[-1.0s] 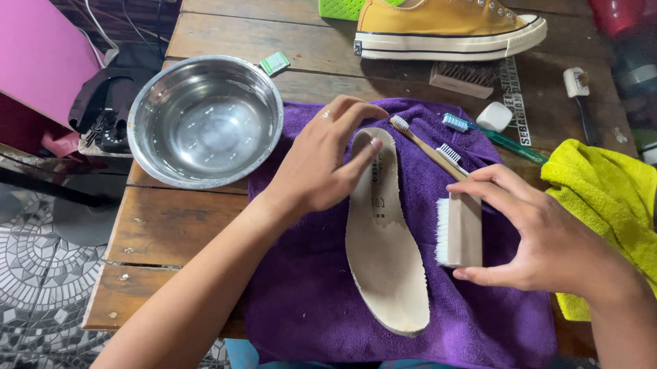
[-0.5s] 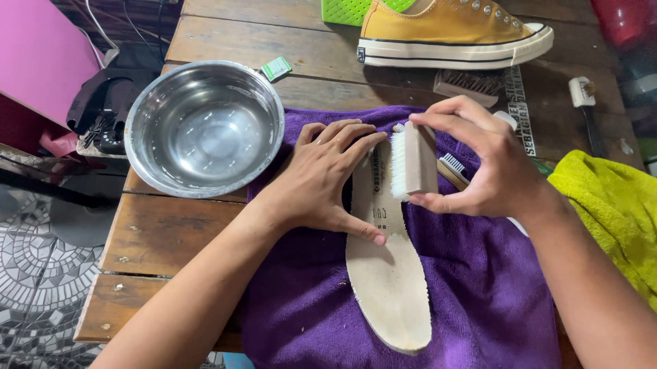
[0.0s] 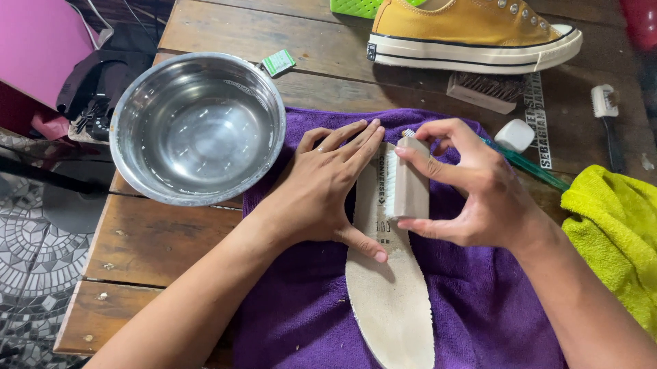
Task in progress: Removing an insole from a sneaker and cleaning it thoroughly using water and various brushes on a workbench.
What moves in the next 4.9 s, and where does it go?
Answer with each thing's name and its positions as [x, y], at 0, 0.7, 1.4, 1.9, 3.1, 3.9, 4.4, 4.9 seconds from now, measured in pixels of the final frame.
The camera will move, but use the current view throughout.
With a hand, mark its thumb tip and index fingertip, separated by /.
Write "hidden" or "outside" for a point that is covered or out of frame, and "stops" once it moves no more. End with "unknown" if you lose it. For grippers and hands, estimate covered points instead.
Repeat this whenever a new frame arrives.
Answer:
wooden block brush with white bristles: [408, 180] [408, 187] [407, 179] [402, 207] [404, 171] [405, 199] [407, 173] [410, 199]
right hand: [398, 219]/[398, 149] [399, 229]/[402, 160] [400, 222]/[403, 156] [391, 242]/[396, 181] [396, 212]/[396, 160] [402, 237]/[397, 179] [401, 204]/[400, 154] [406, 237]/[402, 180]

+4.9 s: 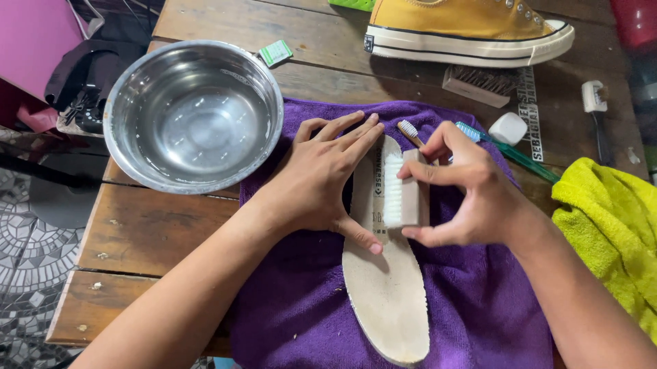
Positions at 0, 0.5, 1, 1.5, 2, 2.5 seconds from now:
wooden block brush with white bristles: [407, 191] [405, 163] [404, 203] [411, 202] [410, 199] [432, 256]
right hand: [401, 228]/[398, 171] [404, 201]/[402, 150] [403, 237]/[399, 180] [406, 239]/[398, 188] [405, 239]/[402, 189] [458, 303]/[420, 218]

